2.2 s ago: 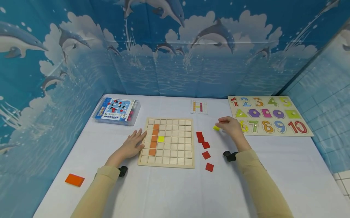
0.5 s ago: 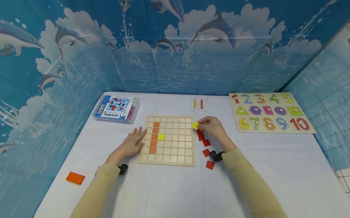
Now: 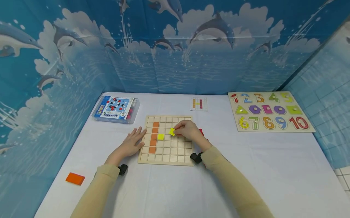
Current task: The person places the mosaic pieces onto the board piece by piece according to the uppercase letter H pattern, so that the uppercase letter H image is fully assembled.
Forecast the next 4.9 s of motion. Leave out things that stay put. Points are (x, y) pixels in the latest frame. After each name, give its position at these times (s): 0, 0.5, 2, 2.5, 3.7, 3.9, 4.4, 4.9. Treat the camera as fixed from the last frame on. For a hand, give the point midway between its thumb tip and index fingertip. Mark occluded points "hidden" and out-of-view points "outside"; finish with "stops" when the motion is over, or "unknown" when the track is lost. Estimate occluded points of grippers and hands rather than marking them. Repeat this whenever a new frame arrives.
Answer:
yellow square tile: (172, 131) (167, 136) stops
red square tile: (206, 143) (206, 143) (206, 143) (206, 143) (205, 142) (206, 143) (208, 144) (196, 130)
right hand: (180, 131) (174, 135) (189, 134) (210, 133) (210, 142) (211, 143) (213, 144) (203, 129)

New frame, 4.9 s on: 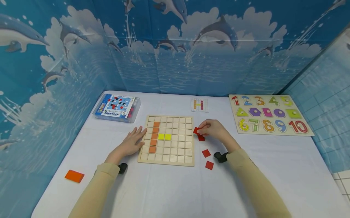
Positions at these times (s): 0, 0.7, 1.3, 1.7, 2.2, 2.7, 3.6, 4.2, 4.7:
red square tile: (197, 131) (176, 123) stops
right hand: (203, 130) (183, 122) (182, 124) (182, 124) (184, 123) (199, 125) (203, 129) (204, 133) (206, 131)

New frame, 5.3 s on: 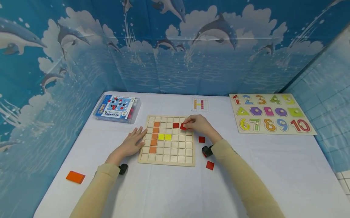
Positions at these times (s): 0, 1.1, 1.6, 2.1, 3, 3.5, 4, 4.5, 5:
red square tile: (184, 127) (175, 131) stops
red square tile: (202, 139) (202, 139) (202, 139) (202, 139) (202, 139) (202, 139) (203, 139) (202, 140) (191, 134)
right hand: (189, 125) (181, 130) (182, 130) (198, 128) (207, 134) (206, 138) (207, 140) (207, 141) (197, 133)

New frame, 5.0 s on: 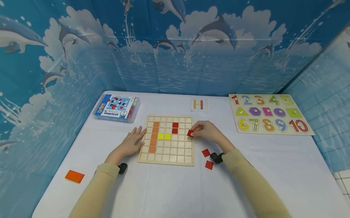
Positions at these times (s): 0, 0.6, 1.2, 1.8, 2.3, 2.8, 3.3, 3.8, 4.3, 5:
red square tile: (190, 133) (176, 135) stops
red square tile: (206, 153) (206, 153) (206, 153) (206, 153) (206, 153) (206, 153) (206, 153) (205, 152) (206, 153) (177, 144)
right hand: (196, 133) (182, 134) (181, 137) (190, 136) (205, 141) (210, 143) (209, 149) (210, 153) (211, 153) (183, 144)

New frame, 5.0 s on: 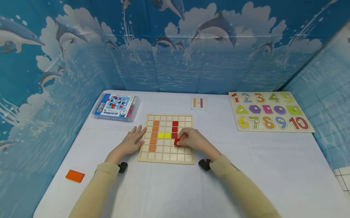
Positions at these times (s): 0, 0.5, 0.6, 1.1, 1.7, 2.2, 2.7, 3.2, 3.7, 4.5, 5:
right hand: (183, 142) (180, 142) (179, 142) (179, 142) (181, 142) (198, 143) (211, 150) (212, 154) (213, 163) (214, 165) (210, 158)

